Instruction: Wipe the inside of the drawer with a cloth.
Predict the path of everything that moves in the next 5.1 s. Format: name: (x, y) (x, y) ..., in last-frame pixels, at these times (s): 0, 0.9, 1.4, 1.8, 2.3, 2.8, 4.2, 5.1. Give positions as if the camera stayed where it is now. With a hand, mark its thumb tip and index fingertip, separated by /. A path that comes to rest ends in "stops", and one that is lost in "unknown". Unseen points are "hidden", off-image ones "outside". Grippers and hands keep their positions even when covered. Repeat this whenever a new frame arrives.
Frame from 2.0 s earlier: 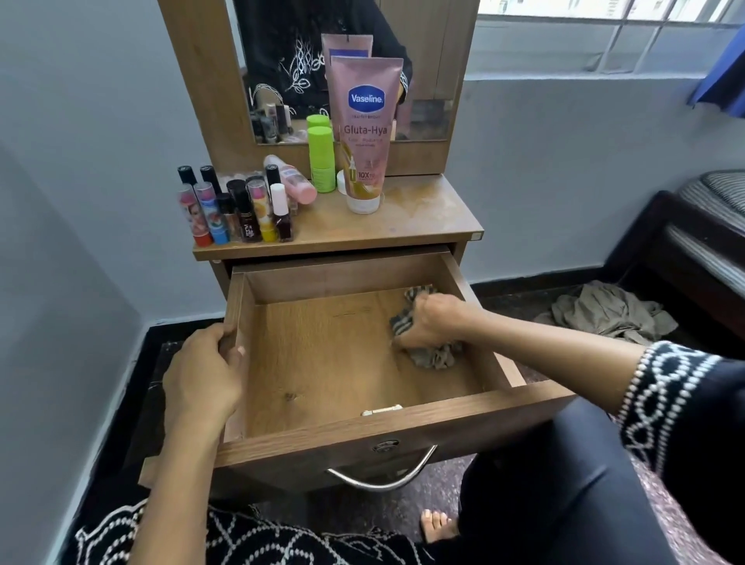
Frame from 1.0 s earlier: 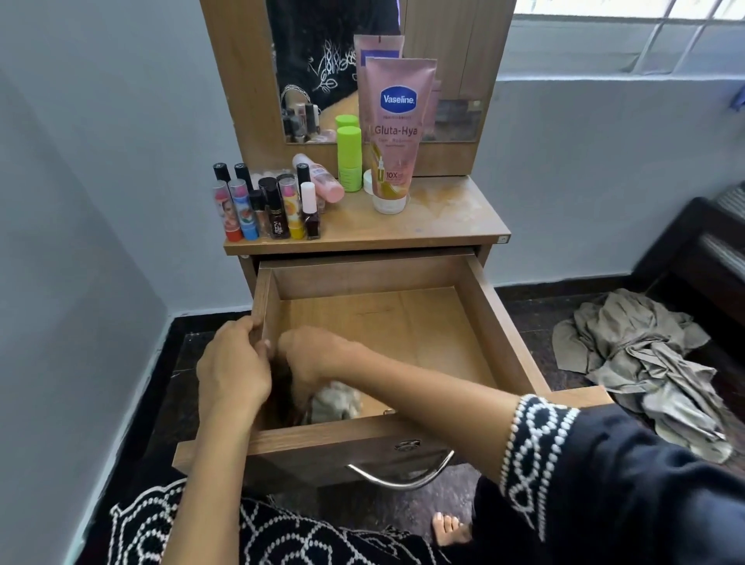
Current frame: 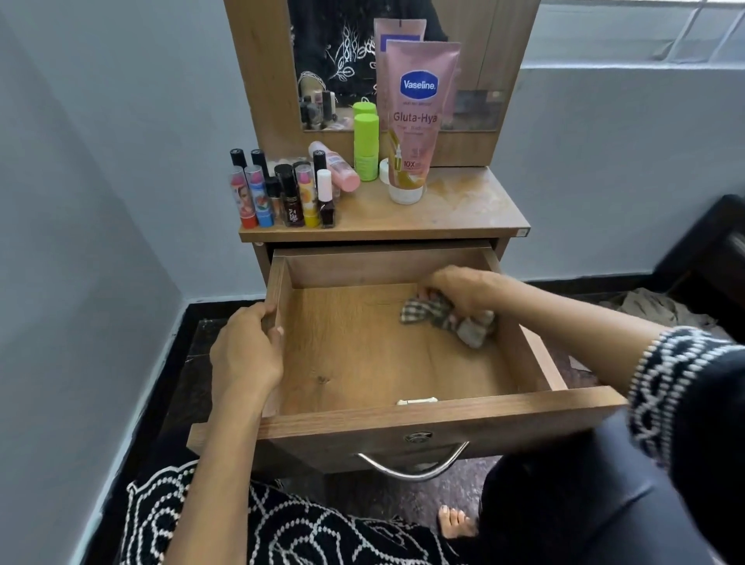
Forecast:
checkered cloth: (446, 317) (439, 303) (438, 384) (307, 397) (462, 372) (376, 336) (466, 363) (454, 302)
left hand: (278, 321)/(269, 296) (278, 321)/(269, 297) (275, 322)/(266, 297) (276, 323)/(267, 298) (276, 321)/(265, 295) (271, 320)/(264, 296) (445, 287)/(408, 315) (409, 294)/(396, 278)
right hand: (452, 323)/(424, 299) (444, 294)/(426, 287) (452, 384)/(417, 389) (318, 393)/(296, 392) (478, 375)/(454, 355) (383, 326)/(372, 309) (482, 199)/(404, 293) (442, 301)/(442, 284)

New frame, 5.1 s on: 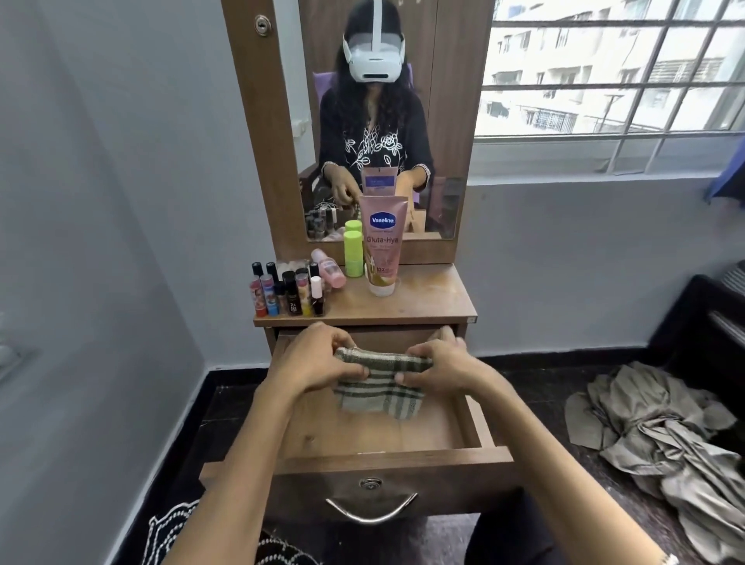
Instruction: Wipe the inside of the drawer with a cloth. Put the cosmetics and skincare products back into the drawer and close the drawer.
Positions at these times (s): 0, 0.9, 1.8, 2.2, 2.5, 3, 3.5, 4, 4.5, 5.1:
checkered cloth: (382, 380) (442, 289) (439, 283) stops
pink Vaseline lotion tube: (382, 243) (382, 243) (382, 243) (382, 243) (382, 243) (383, 246) (385, 248) (416, 316) (424, 346) (423, 376)
left hand: (368, 372)/(359, 359) (440, 298)/(432, 298) (438, 287)/(422, 301) (403, 283)/(389, 285) (375, 268)/(348, 250) (381, 273)/(360, 250) (394, 286)/(364, 256) (425, 369)/(387, 313) (443, 396)/(404, 345) (434, 413)/(417, 400)
right hand: (394, 377)/(399, 362) (459, 265)/(448, 256) (445, 264)/(431, 256) (433, 254)/(430, 232) (393, 269)/(412, 244) (389, 278)/(393, 264) (395, 287)/(400, 272) (418, 363)/(421, 345) (431, 396)/(435, 379) (434, 412)/(443, 394)

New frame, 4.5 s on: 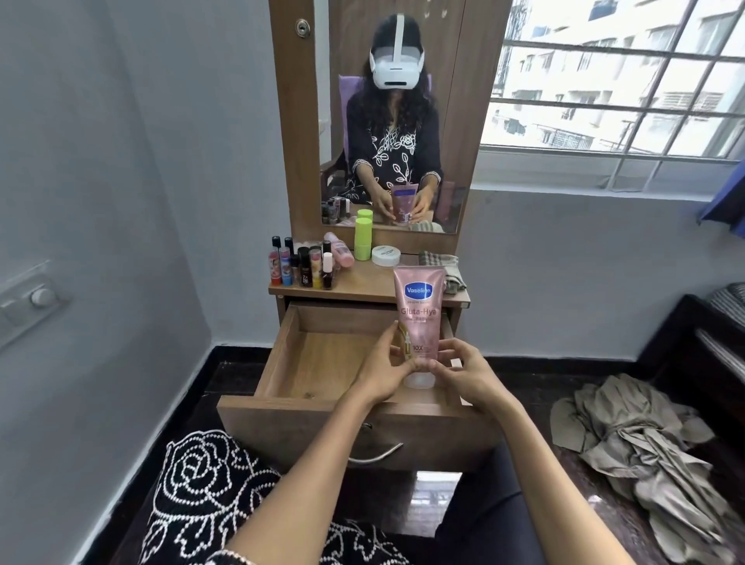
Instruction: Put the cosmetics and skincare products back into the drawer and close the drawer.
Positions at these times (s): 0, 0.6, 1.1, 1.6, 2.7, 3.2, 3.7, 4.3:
pink Vaseline lotion tube: (419, 320) (417, 351) (421, 364) (420, 364) stops
left hand: (432, 360)/(402, 318) (423, 380)/(410, 370) (410, 397)/(410, 396) (410, 398)/(412, 396) (409, 359)/(407, 347) (367, 255)/(362, 242) (376, 230)/(357, 220) (374, 233)/(360, 228)
right hand: (421, 360)/(427, 349) (423, 378)/(432, 365) (419, 396)/(428, 389) (426, 389)/(429, 385) (425, 376)/(420, 373) (402, 269)/(406, 259) (368, 257)/(393, 243) (373, 255)/(391, 246)

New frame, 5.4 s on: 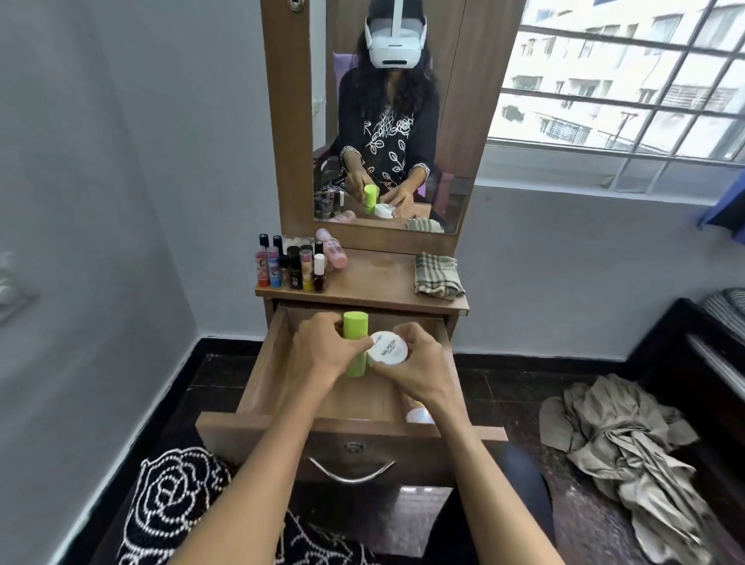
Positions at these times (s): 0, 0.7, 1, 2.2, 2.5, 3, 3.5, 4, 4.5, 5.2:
lime green bottle: (355, 343) (350, 391) (353, 394) (358, 399) (358, 399) (353, 403) stops
round white jar: (388, 348) (380, 397) (379, 403) (381, 408) (380, 406) (387, 413) stops
small pink bottle: (333, 249) (333, 249) (333, 249) (333, 249) (333, 249) (333, 249) (333, 249) (328, 246) (348, 248) (383, 316)
left hand: (374, 338)/(353, 336) (368, 389)/(339, 387) (363, 396)/(337, 382) (373, 401)/(345, 386) (376, 394)/(342, 385) (368, 322)/(348, 315) (361, 256)/(353, 239) (351, 259)/(337, 240) (358, 245)/(356, 237) (391, 333)/(381, 328)
right hand: (368, 361)/(391, 335) (373, 415)/(389, 393) (386, 403)/(390, 387) (401, 393)/(392, 384) (389, 397)/(389, 384) (376, 336)/(379, 328) (366, 256)/(371, 251) (343, 253)/(345, 253) (358, 260)/(358, 258) (381, 325)/(387, 320)

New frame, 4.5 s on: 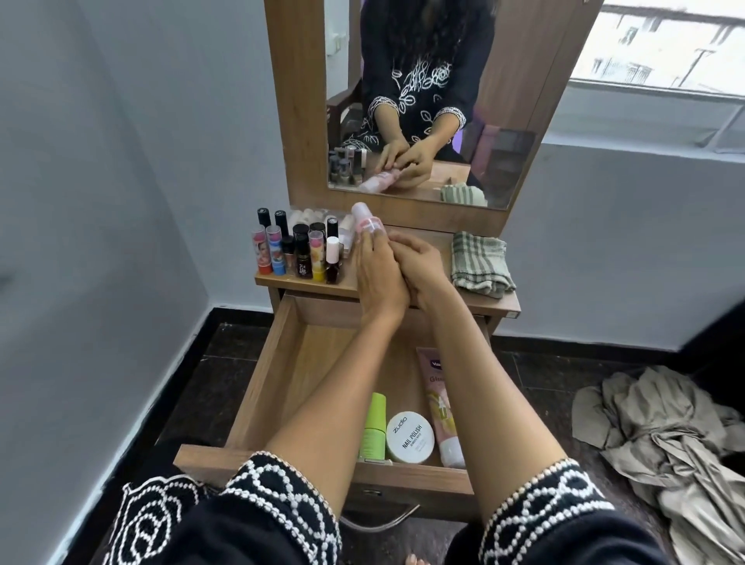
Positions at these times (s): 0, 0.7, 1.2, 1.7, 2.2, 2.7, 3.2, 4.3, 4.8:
small pink bottle: (369, 226) (414, 325) (422, 356) (412, 360) (411, 365) (407, 368) (408, 367) hidden hidden
left hand: (382, 227)/(381, 214) (422, 349)/(409, 339) (430, 398)/(424, 378) (414, 383)/(425, 394) (404, 382)/(415, 394) (400, 381)/(414, 396) (397, 378)/(413, 391) (271, 292)/(285, 261) (262, 254)/(262, 223)
right hand: (381, 244)/(382, 241) (411, 341)/(417, 331) (420, 376)/(426, 366) (408, 373)/(415, 362) (412, 373)/(408, 371) (413, 378)/(401, 377) (408, 369)/(412, 373) (315, 285)/(313, 260) (274, 249)/(273, 211)

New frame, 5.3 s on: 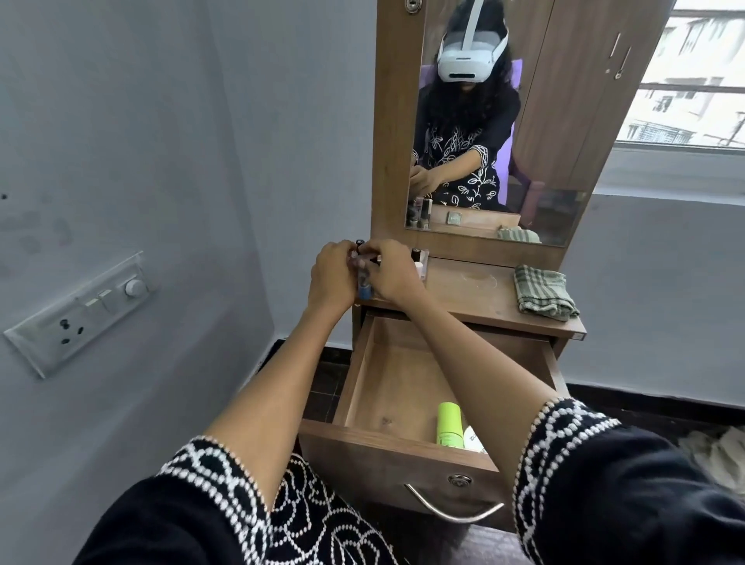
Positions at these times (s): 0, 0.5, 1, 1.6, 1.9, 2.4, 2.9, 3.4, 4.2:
red lip balm tube: (354, 262) (376, 364) (375, 399) hidden hidden hidden hidden hidden (367, 420)
blue lip balm tube: (364, 280) (386, 374) (385, 405) (384, 415) (384, 413) hidden hidden hidden (382, 423)
left hand: (350, 255)/(354, 248) (373, 351)/(381, 336) (375, 393)/(381, 382) (371, 409)/(370, 399) (370, 405)/(369, 397) (369, 407)/(368, 398) (370, 405)/(369, 393) (371, 405)/(368, 393) (376, 351)/(373, 312)
right hand: (365, 262)/(360, 252) (393, 359)/(388, 347) (383, 398)/(385, 387) (376, 415)/(384, 405) (376, 417)/(380, 407) (379, 417)/(379, 408) (376, 417)/(375, 406) (375, 417)/(375, 403) (394, 349)/(397, 343)

